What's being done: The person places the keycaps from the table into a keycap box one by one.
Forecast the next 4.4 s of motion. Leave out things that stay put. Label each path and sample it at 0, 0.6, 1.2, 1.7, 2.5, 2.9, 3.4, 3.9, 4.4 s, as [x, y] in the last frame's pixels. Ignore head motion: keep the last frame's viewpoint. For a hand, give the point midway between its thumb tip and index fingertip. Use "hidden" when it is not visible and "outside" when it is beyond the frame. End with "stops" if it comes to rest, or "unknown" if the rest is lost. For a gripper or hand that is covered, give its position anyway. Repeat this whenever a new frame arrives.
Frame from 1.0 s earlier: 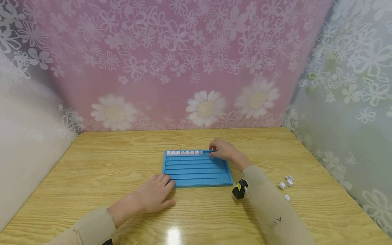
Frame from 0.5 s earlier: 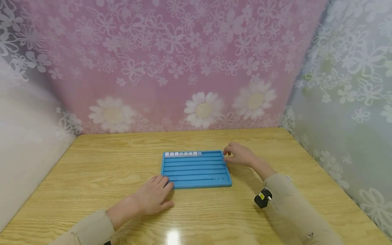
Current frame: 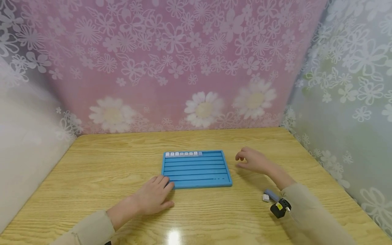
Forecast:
white keycap: [281, 186] [281, 186] [281, 186] [281, 186] [280, 185] [276, 181] [264, 174] [248, 165] [235, 159]
right hand: [240, 163] [270, 173] [283, 182] [284, 187] [282, 185] [278, 182] [267, 175] [251, 166] [239, 160]

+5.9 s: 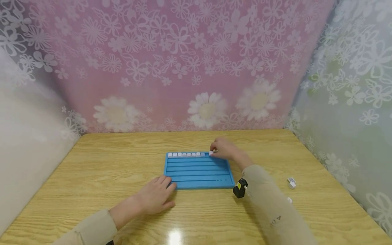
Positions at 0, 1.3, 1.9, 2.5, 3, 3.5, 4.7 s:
right hand: [215, 153] [211, 155] [211, 154] [214, 153] [231, 154] [258, 154] [295, 180]

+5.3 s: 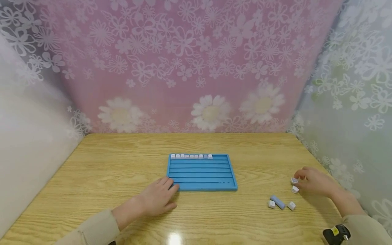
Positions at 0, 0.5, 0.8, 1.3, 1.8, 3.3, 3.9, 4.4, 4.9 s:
white keycap: [294, 180] [280, 176] [273, 178] [270, 178] [269, 177] [258, 172] [253, 169] [250, 169] [246, 167]
right hand: [296, 183] [283, 177] [276, 179] [273, 180] [272, 178] [261, 173] [256, 171] [253, 170] [250, 168]

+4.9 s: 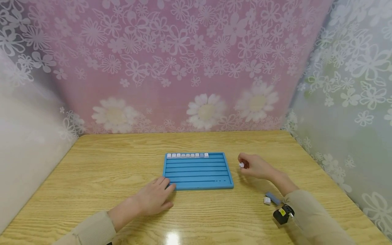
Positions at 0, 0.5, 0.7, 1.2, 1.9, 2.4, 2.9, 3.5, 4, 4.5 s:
white keycap: [242, 165] [238, 165] [236, 165] [230, 164] [221, 161] [218, 160] [216, 160] [216, 160] [214, 157] [214, 152]
right hand: [245, 166] [242, 166] [239, 165] [234, 164] [223, 161] [220, 162] [218, 161] [217, 161] [216, 158] [216, 154]

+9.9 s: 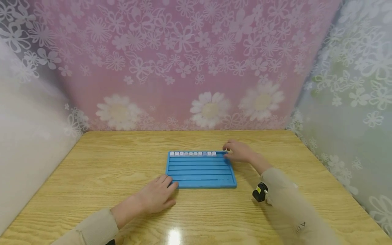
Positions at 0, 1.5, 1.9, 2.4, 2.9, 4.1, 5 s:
white keycap: [296, 185] [296, 185] [296, 185] [293, 186] [281, 175] [247, 164] [236, 161]
right hand: [227, 153] [290, 179] [295, 187] [294, 189] [283, 175] [248, 165] [235, 163]

